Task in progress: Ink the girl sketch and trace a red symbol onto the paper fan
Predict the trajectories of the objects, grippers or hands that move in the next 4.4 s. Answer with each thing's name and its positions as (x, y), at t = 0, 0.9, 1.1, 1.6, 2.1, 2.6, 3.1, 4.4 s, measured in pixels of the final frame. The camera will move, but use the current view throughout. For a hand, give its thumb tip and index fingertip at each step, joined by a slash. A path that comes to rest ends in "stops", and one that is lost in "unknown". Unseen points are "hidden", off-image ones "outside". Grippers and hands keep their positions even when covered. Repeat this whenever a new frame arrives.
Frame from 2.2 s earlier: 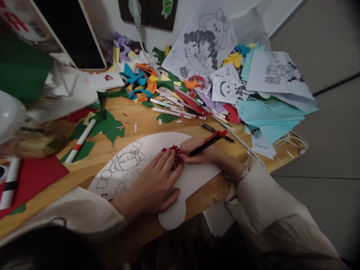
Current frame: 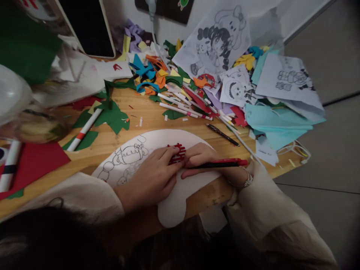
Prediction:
black and red marker pen: (217, 164) (218, 153) (212, 154) (209, 160) (211, 154) (211, 143) (205, 139) (207, 146)
left hand: (175, 172)/(186, 164) (173, 171)/(186, 162) (172, 174)/(185, 162) (163, 177)/(184, 165) (165, 183)/(183, 167) unknown
right hand: (185, 177)/(194, 173) (189, 150)/(185, 155) (187, 155)/(188, 154) (183, 163)/(181, 155) (184, 161)/(179, 152) (177, 158)/(185, 151) (173, 160)/(182, 156) (176, 159)/(188, 159)

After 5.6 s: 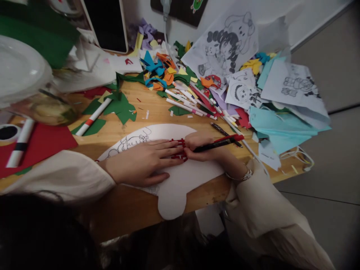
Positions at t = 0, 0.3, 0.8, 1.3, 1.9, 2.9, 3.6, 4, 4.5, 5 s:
black and red marker pen: (216, 144) (213, 144) (212, 146) (213, 146) (215, 141) (215, 141) (205, 134) (210, 136) stops
right hand: (184, 151)/(198, 154) (181, 152)/(192, 154) (179, 153)/(189, 156) (181, 153)/(192, 156) (183, 150)/(194, 152) (183, 150)/(194, 152) (179, 150)/(187, 149) (179, 151)/(190, 152) stops

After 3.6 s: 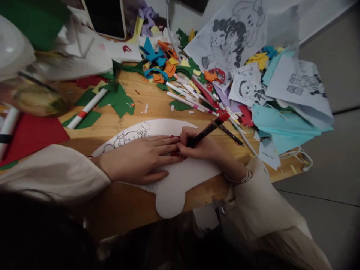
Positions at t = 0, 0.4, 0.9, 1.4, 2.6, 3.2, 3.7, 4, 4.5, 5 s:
black and red marker pen: (208, 130) (212, 134) (213, 134) (212, 135) (215, 133) (212, 142) stops
right hand: (179, 147)/(188, 147) (179, 148)/(190, 149) (180, 149)/(191, 150) (179, 150)/(190, 151) (180, 150)/(192, 150) (177, 151)/(187, 155) (178, 149)/(189, 152) (179, 149)/(189, 153) (179, 152)/(190, 154) (179, 155)/(189, 156)

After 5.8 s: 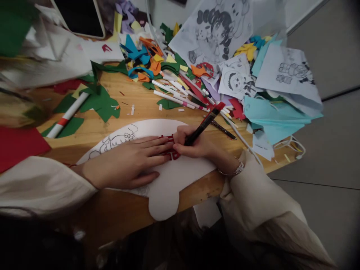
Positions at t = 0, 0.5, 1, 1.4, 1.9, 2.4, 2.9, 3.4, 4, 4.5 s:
black and red marker pen: (203, 124) (193, 129) (190, 119) (188, 118) (186, 118) (190, 118) (194, 127) (191, 138) (194, 138) (195, 138)
left hand: (157, 173)/(173, 158) (155, 173)/(173, 161) (156, 176)/(174, 162) (153, 176)/(172, 161) (152, 189)/(170, 160) unknown
right hand: (172, 148)/(184, 148) (163, 146)/(176, 146) (164, 133)/(175, 136) (162, 136)/(173, 137) (161, 134)/(172, 135) (163, 133)/(175, 137) (161, 145)/(171, 143) (157, 149)/(168, 157) (163, 148)/(169, 156) (162, 150)/(168, 158)

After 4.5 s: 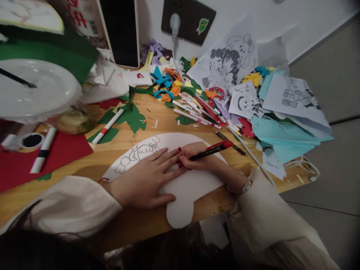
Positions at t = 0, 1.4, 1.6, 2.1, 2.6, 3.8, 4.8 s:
right hand: (179, 160)/(184, 168) (179, 159)/(188, 167) (179, 159)/(188, 166) (179, 161)/(189, 168) (179, 162)/(190, 168) (181, 164)/(192, 167) (178, 159)/(189, 165)

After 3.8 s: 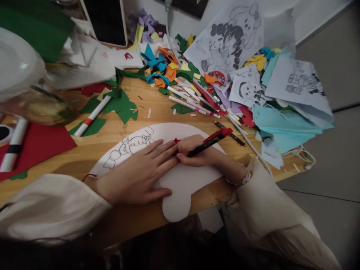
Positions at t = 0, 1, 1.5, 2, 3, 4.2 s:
right hand: (177, 157)/(189, 160) (174, 151)/(185, 157) (174, 152)/(184, 159) (177, 145)/(188, 152) (173, 149)/(183, 156) (175, 148)/(185, 153)

